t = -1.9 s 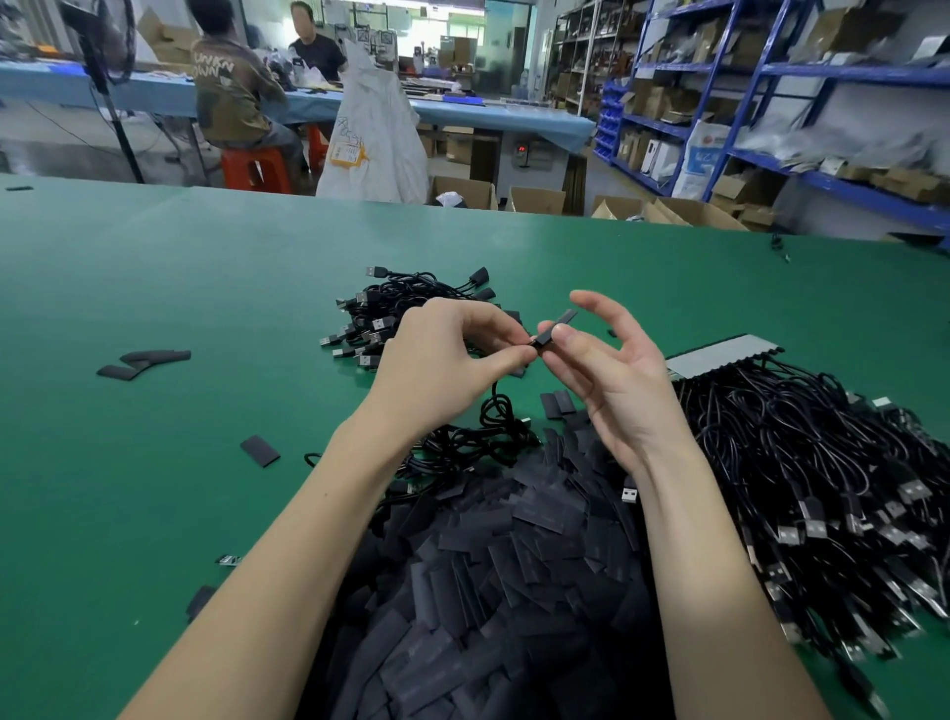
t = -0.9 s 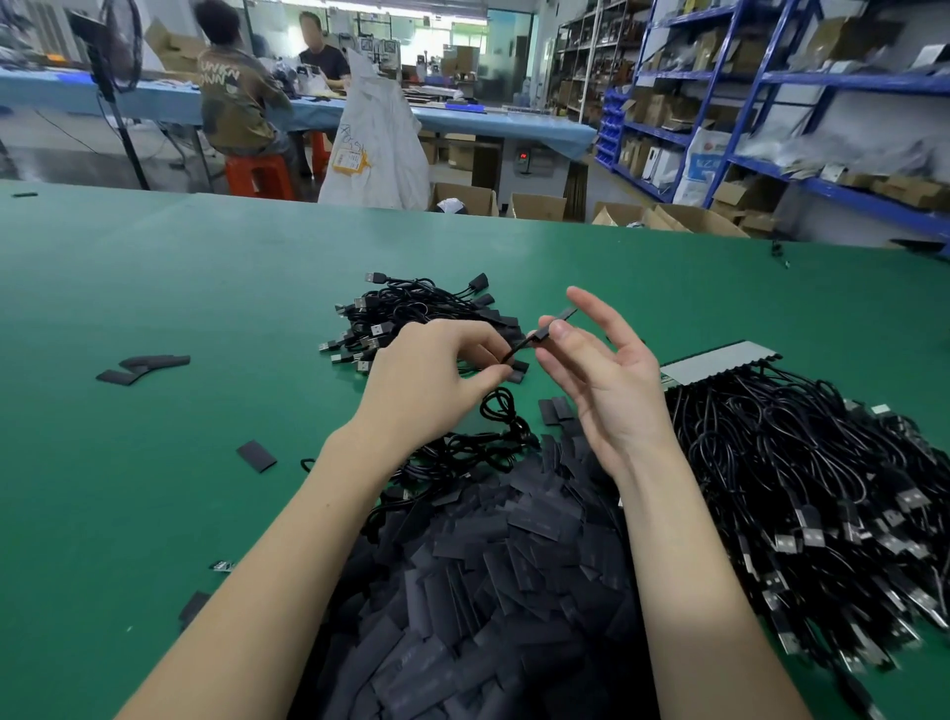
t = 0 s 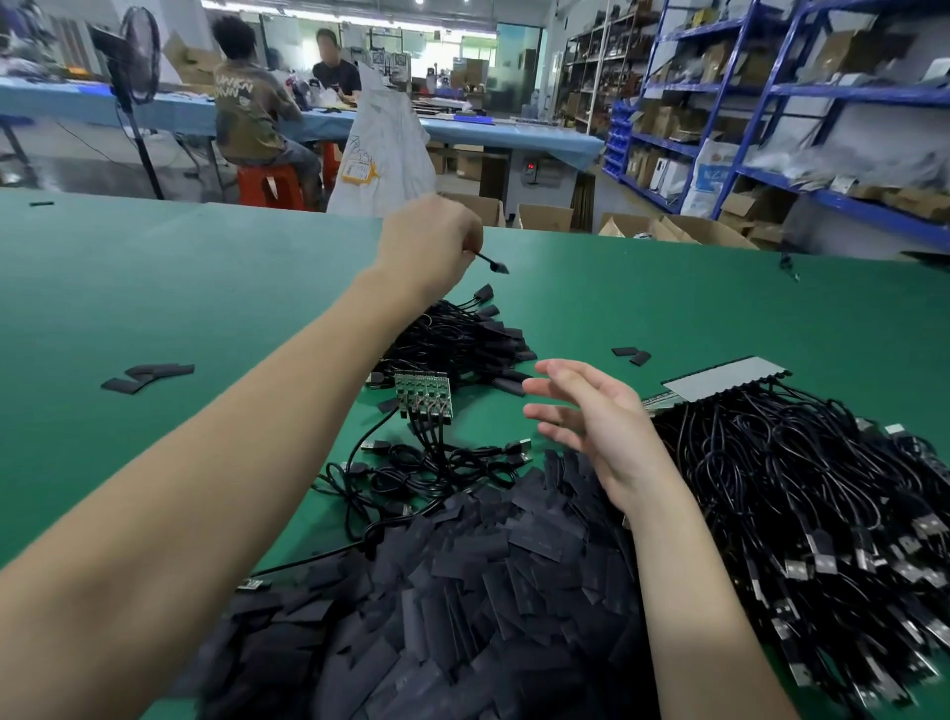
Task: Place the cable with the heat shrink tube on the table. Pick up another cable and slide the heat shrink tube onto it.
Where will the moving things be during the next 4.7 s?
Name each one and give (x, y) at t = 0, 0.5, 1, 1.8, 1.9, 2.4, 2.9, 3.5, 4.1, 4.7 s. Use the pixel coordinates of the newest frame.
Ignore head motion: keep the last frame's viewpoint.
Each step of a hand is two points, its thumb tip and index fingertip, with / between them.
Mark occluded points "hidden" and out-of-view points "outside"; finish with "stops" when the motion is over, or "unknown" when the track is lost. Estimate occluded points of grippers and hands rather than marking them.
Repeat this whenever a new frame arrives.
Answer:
black USB cable: (481, 257) (462, 308) hidden hidden hidden hidden hidden hidden hidden hidden
black heat shrink tube: (499, 267) (487, 312) hidden hidden hidden hidden hidden hidden hidden hidden
green circuit board panel with attached black cables: (426, 430) (426, 430) (426, 430) (448, 424) (450, 422) (452, 417) (454, 453) (463, 454) (440, 436) (452, 429)
black USB cable: hidden hidden hidden hidden hidden (484, 416) (513, 377) (511, 374) (478, 400) (475, 393)
left hand: (465, 242)/(473, 246) (469, 305)/(474, 293) (444, 303)/(441, 332) (480, 371)/(476, 372) (486, 375)/(481, 373) (483, 363)/(480, 359) (503, 344)/(513, 332) (515, 382)/(516, 368) (510, 344)/(510, 327) (511, 322)/(507, 304)
right hand: (549, 364)/(534, 365) (534, 373)/(520, 378) (502, 371)/(495, 375) (474, 389)/(482, 379) (481, 393)/(483, 380) (498, 372)/(500, 362) (529, 366)/(527, 354) (534, 370)/(536, 361) (488, 441)/(485, 411) (496, 398)/(505, 360)

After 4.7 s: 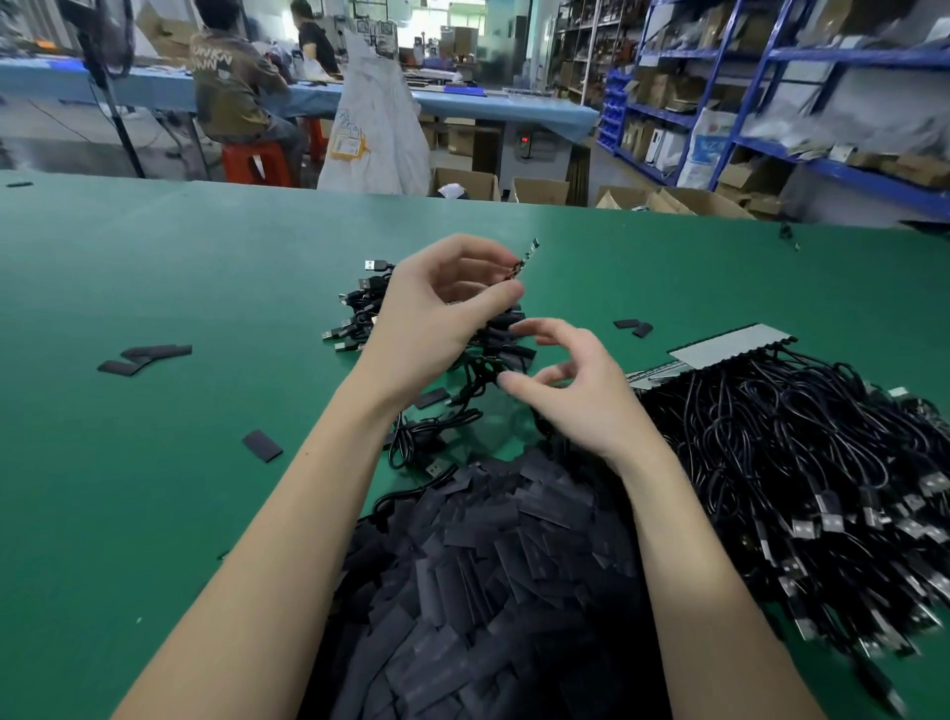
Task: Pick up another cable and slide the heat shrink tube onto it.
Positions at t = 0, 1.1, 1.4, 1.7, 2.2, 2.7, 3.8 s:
green circuit board panel with attached black cables: (460, 401) (474, 392) (470, 384) (478, 371) (457, 356) (454, 355) (463, 398)
black USB cable: (482, 364) (506, 396) (528, 378) (555, 382) (532, 370) (542, 369) (584, 373)
left hand: (518, 290)/(513, 272) (511, 316)/(502, 298) (498, 285)/(487, 276) (508, 348)/(484, 299) (467, 311)/(458, 303) (472, 320)/(471, 302) (417, 357)/(443, 363)
right hand: (503, 370)/(511, 331) (503, 386)/(496, 383) (536, 350)/(522, 353) (544, 356)/(524, 356) (506, 363)/(516, 364) (512, 354)/(513, 357) (548, 367)/(552, 364)

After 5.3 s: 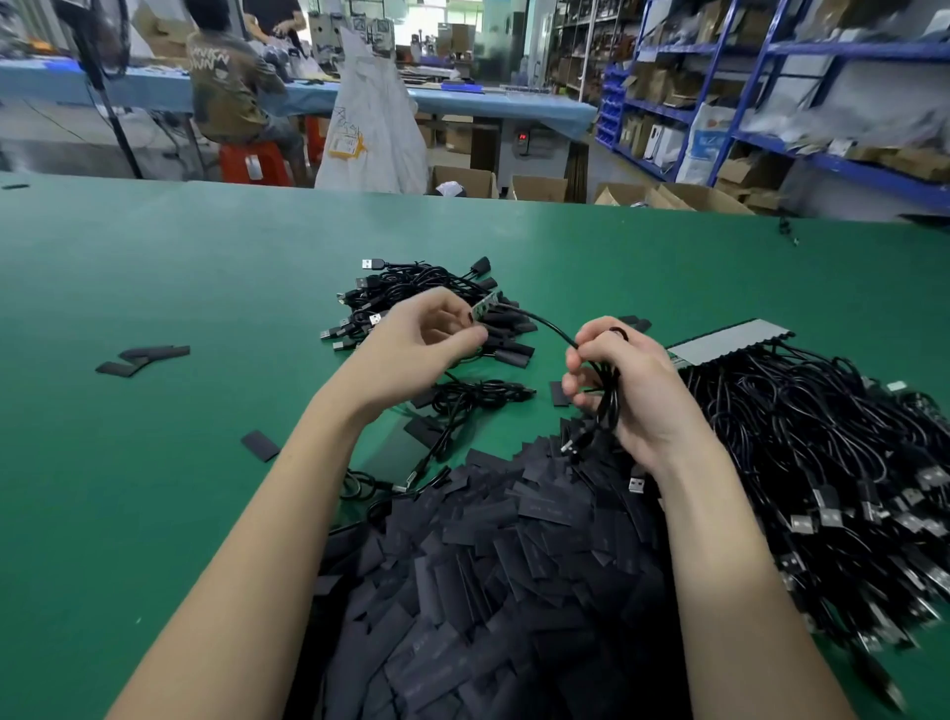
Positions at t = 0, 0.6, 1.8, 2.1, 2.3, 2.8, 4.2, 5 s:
black USB cable: (597, 371) (486, 390) (477, 415) (480, 414) (481, 414) (477, 417) (479, 416) (486, 411)
black heat shrink tube: hidden hidden (529, 355) (532, 334) (528, 336) (523, 429) hidden hidden
black heat shrink tube: hidden hidden hidden hidden hidden hidden (509, 445) (566, 335)
left hand: (484, 325)/(472, 332) (465, 292)/(443, 291) (518, 326)/(518, 316) (515, 321)/(516, 311) (516, 324)/(517, 313) (510, 323)/(512, 314) (510, 327)/(514, 318) (527, 338)/(535, 329)
right hand: (576, 355)/(579, 347) (561, 363)/(543, 384) (530, 347)/(541, 338) (529, 355)/(533, 333) (526, 359)/(530, 337) (532, 457)/(530, 449) (499, 456)/(516, 450) (547, 357)/(555, 326)

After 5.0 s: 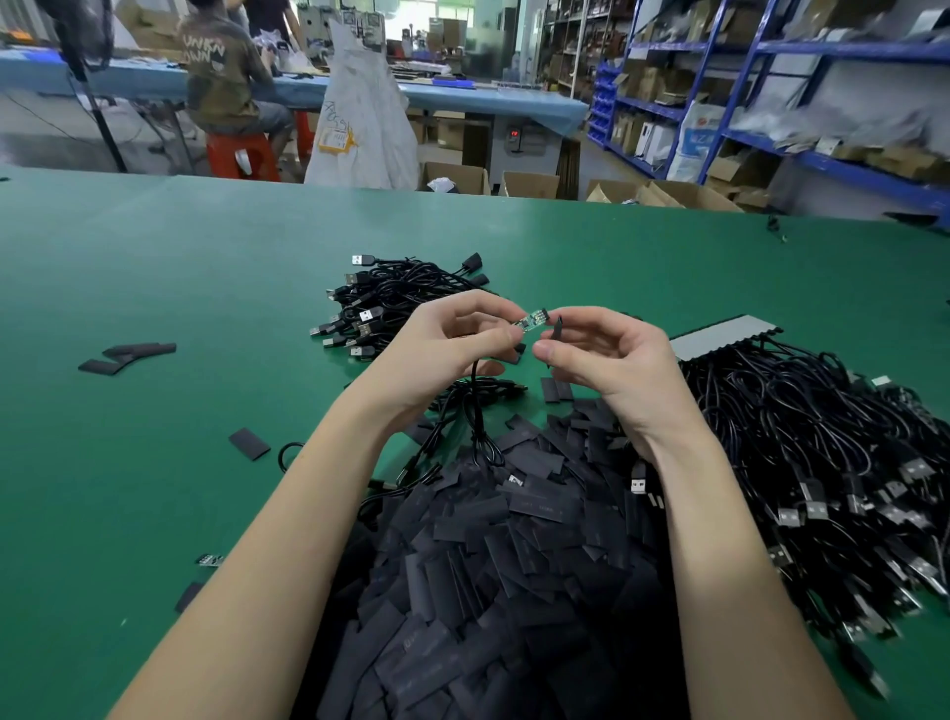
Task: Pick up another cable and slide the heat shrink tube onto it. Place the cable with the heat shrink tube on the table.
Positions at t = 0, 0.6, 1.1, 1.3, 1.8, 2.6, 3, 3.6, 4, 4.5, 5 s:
black USB cable: (477, 408) (479, 410) (480, 410) (479, 411) (481, 410) (486, 410) (491, 409) (491, 409) (489, 410) (500, 407) (447, 227)
black heat shrink tube: (557, 331) (587, 301) (589, 305) (585, 315) (570, 312) (567, 312) (562, 307) (559, 311) (554, 308) (564, 307) (511, 219)
left hand: (518, 335)/(525, 326) (530, 338)/(533, 330) (538, 348)/(543, 339) (538, 354)/(538, 338) (536, 346)/(522, 337) (537, 339)/(530, 329) (538, 329)/(525, 324) (536, 336)/(528, 330) (530, 334)/(526, 339) (528, 352)/(525, 349) (463, 219)/(473, 218)
right hand: (538, 353)/(546, 323) (576, 304)/(589, 287) (578, 308)/(587, 289) (577, 317)/(582, 299) (561, 315)/(569, 298) (557, 306)/(567, 299) (554, 306)/(560, 293) (554, 316)/(554, 305) (547, 309)/(563, 274) (553, 308)/(568, 283) (534, 351)/(528, 362)

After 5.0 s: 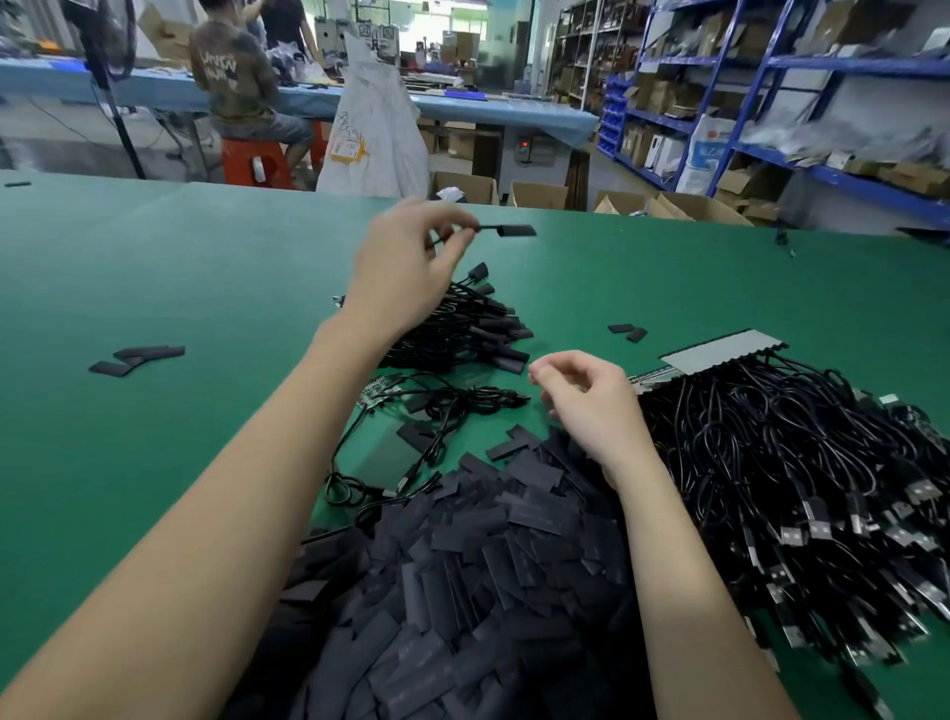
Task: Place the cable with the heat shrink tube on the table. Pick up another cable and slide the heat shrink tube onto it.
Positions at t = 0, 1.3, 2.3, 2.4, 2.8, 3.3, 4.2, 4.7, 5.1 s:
green circuit board panel with attached black cables: (401, 401) (416, 392) (475, 355) (475, 355) (467, 358) (459, 360) (456, 413) stops
black USB cable: (453, 238) (417, 273) stops
black USB cable: hidden hidden hidden hidden hidden (504, 386) (519, 304) (492, 356) (497, 353)
left hand: (469, 229)/(479, 228) (413, 330)/(423, 335) (468, 329)/(468, 324) (474, 328)/(480, 323) (488, 341)/(496, 339) (483, 343)/(495, 335) (511, 291)/(517, 289) (493, 352)/(490, 360) (497, 351)/(496, 357)
right hand: (538, 362)/(531, 372) (419, 394)/(410, 382) (498, 334)/(498, 335) (501, 334)/(502, 333) (496, 345)/(497, 340) (497, 337)/(489, 330) (542, 294)/(535, 302) (550, 462)/(562, 461) (547, 463)/(552, 442)

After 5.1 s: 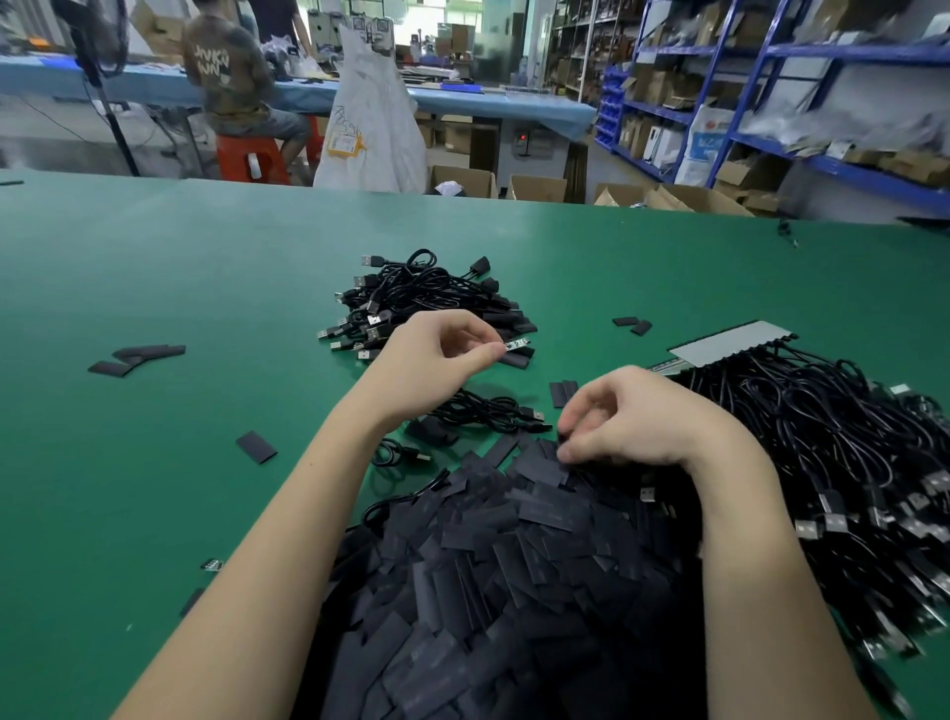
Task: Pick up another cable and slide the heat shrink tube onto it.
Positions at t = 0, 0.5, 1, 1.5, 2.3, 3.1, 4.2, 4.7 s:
black USB cable: (503, 347) (484, 375) (486, 376) (485, 378) (526, 335) (520, 340) (490, 386) (492, 388)
black heat shrink tube: (564, 439) (542, 336) (531, 340) (545, 331) (580, 309) (566, 321) (562, 328) (567, 321)
left hand: (504, 346)/(502, 352) (516, 336)/(523, 339) (518, 335)/(526, 342) (519, 338)/(525, 340) (522, 338)/(528, 339) (519, 355)/(518, 339) (528, 355)/(527, 348) (532, 352)/(530, 342)
right hand: (555, 459)/(560, 438) (534, 352)/(553, 339) (517, 359)/(535, 350) (537, 349)/(547, 325) (570, 320)/(579, 303) (561, 326)/(563, 314) (560, 329)/(557, 322) (565, 326)/(576, 297)

